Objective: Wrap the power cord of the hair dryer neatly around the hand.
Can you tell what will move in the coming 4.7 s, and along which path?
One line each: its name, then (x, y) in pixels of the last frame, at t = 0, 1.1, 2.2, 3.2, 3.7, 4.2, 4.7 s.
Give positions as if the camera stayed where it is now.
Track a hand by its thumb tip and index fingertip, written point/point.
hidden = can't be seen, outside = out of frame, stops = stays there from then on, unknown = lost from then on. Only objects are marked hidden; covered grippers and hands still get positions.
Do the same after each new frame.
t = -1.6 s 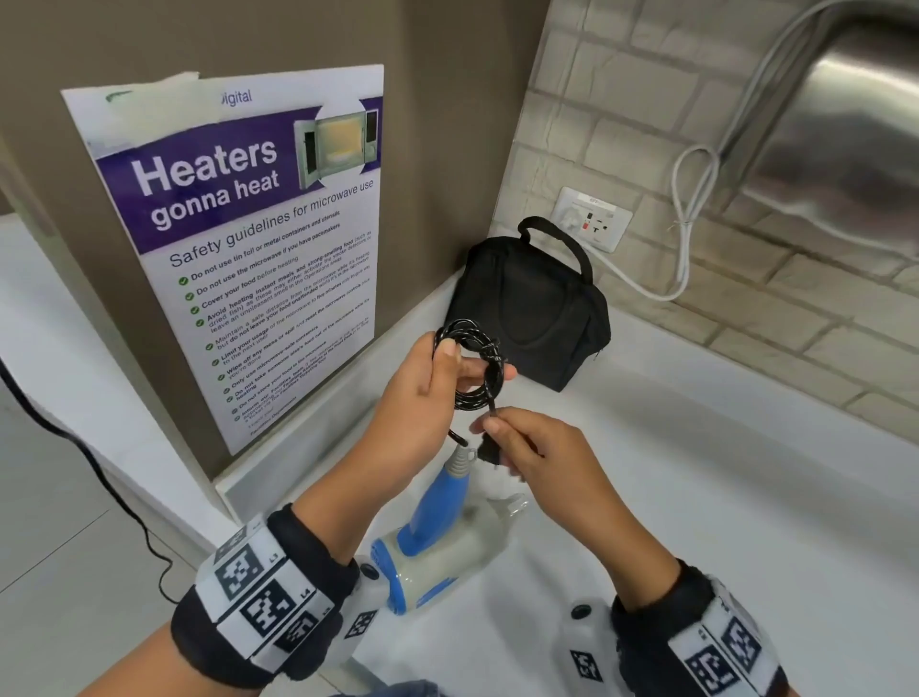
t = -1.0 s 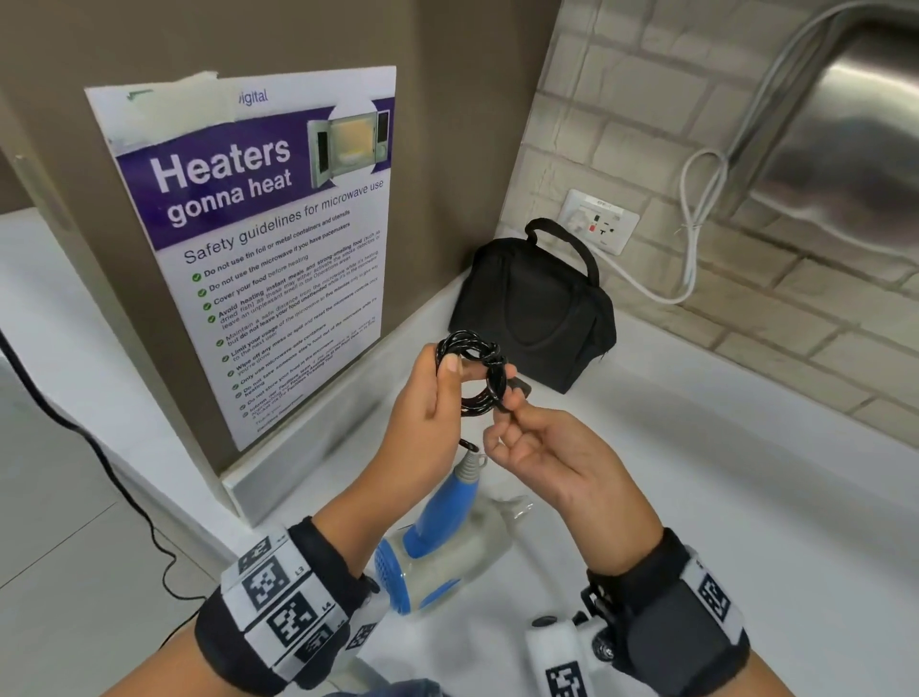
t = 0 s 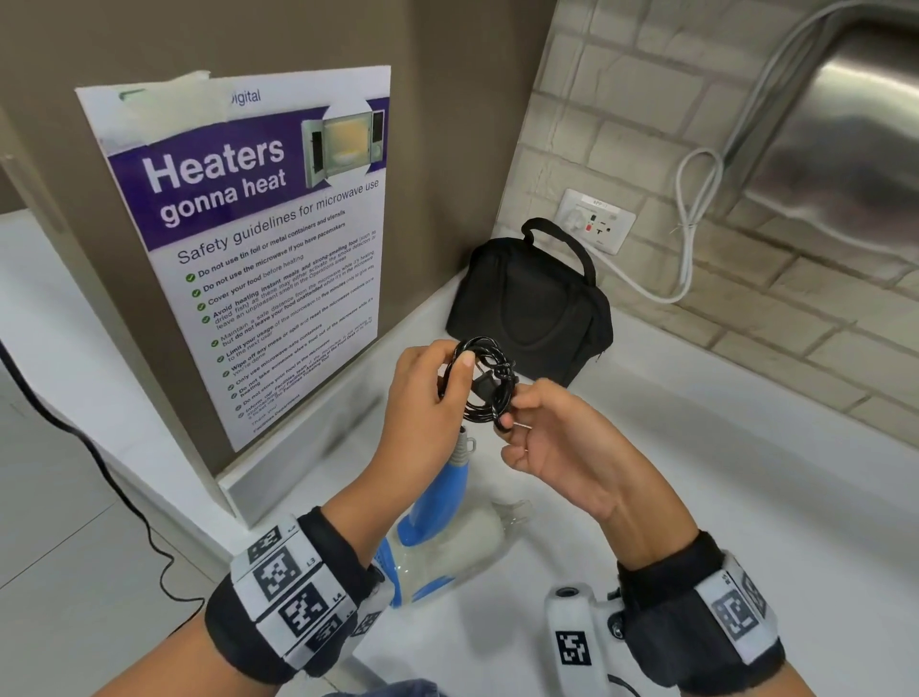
left hand: (465, 350)/(475, 350) (473, 357)/(482, 349) (479, 372)/(497, 345) (478, 339)/(469, 360) (503, 352)/(495, 358) (519, 357)/(519, 358) (460, 504)/(469, 466)
right hand: (498, 399)/(486, 396) (492, 386)/(487, 356) (515, 375)/(512, 346) (502, 386)/(517, 332) (502, 382)/(508, 336) (501, 390)/(504, 363) (540, 387)/(532, 387)

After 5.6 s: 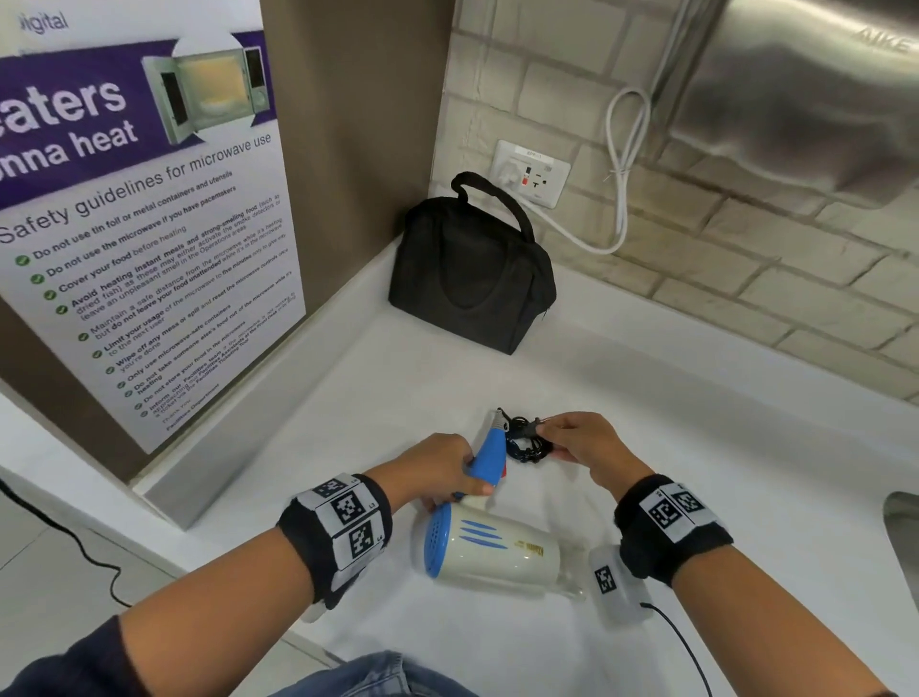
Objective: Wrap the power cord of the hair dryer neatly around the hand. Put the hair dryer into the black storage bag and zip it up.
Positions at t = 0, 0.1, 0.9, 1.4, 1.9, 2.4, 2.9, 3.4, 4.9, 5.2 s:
black zippered storage bag: (472, 273) (472, 273) (472, 273) (456, 274) (419, 367) (372, 410) (371, 413) (365, 408) (331, 389) (341, 403)
left hand: (493, 491)/(473, 481) (496, 492)/(474, 482) (439, 429)/(429, 429) (400, 405)/(402, 402) (407, 348)/(417, 328) (339, 370)/(337, 342) (334, 376)/(339, 355) (335, 385)/(346, 371) (302, 349)/(310, 353) (343, 368)/(332, 328)
right hand: (538, 429)/(540, 431) (540, 431)/(541, 433) (500, 326)/(513, 282) (495, 279)/(502, 258) (483, 338)/(477, 322) (462, 298)/(443, 327) (450, 320)/(453, 327) (467, 308)/(450, 296) (301, 494)/(261, 417) (393, 430)/(346, 401)

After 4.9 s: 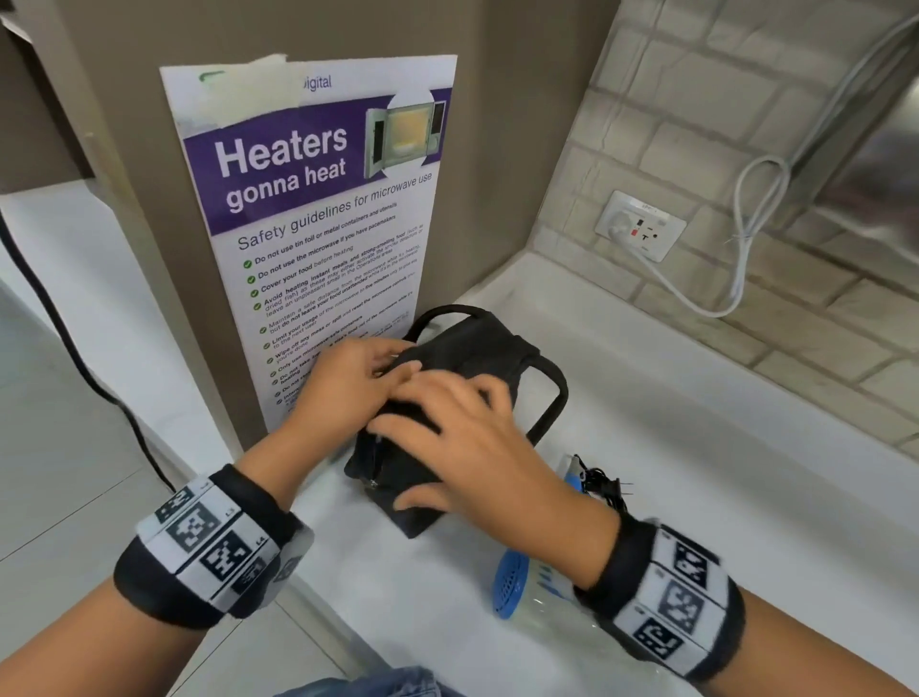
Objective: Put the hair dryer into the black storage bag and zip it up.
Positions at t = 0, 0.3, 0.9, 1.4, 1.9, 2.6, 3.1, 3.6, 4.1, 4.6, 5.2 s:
white and blue hair dryer with black cord: (546, 592) (546, 592) (546, 592) (546, 592) (598, 615) (584, 543) (612, 479) (514, 335) (425, 446) (428, 439) (453, 405)
black zippered storage bag: (448, 411) (451, 426) (466, 424) (482, 452) (479, 444) (479, 444) (479, 444) (448, 441) stops
left hand: (416, 366)/(423, 371) (450, 390)/(445, 351) (426, 346)/(420, 331) (532, 378)/(538, 365) (568, 660)/(596, 575) (587, 577)/(619, 497) (580, 451)/(593, 409) (441, 385)/(439, 356) (416, 350)/(420, 347) (420, 363)/(423, 351) (416, 412)/(432, 342)
right hand: (403, 505)/(381, 425) (487, 459)/(449, 422) (496, 465)/(479, 443) (634, 420)/(621, 400) (596, 533)/(583, 483) (583, 490)/(574, 488) (614, 557)/(582, 514) (553, 363)/(567, 333) (485, 440)/(462, 412) (459, 457)/(443, 433) (465, 377)/(485, 403)

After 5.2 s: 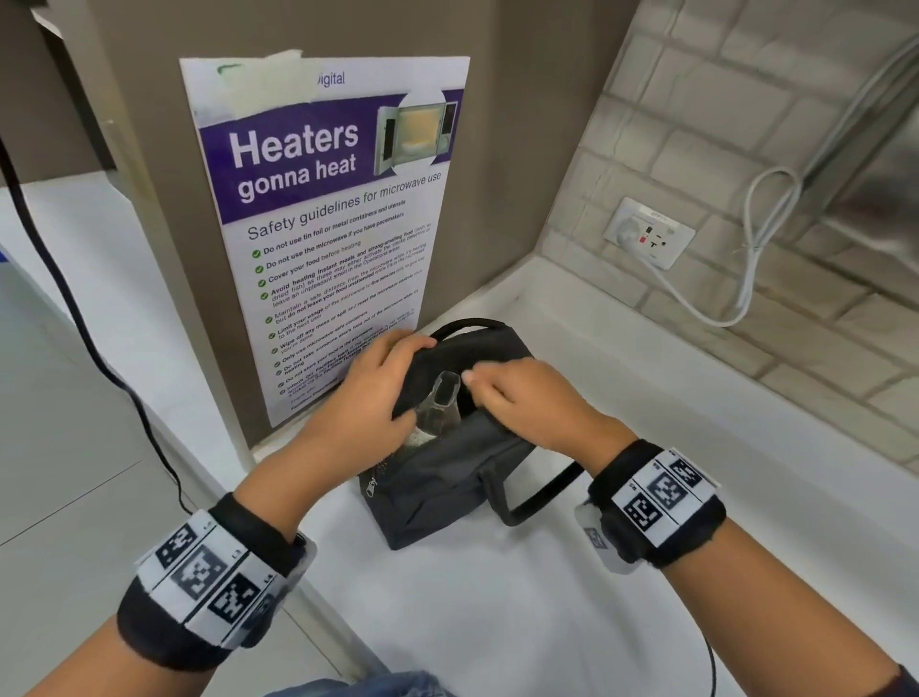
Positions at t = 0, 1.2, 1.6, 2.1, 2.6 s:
black zippered storage bag: (452, 438) (467, 416) (477, 414) (491, 418) (505, 427)
left hand: (417, 408)/(435, 339) (391, 440)/(387, 437) (394, 408)/(393, 431) (438, 381)/(442, 373) (459, 413)/(460, 391)
right hand: (466, 375)/(485, 402) (490, 346)/(493, 344) (462, 364)/(451, 343) (449, 372)/(452, 380) (459, 389)/(460, 394)

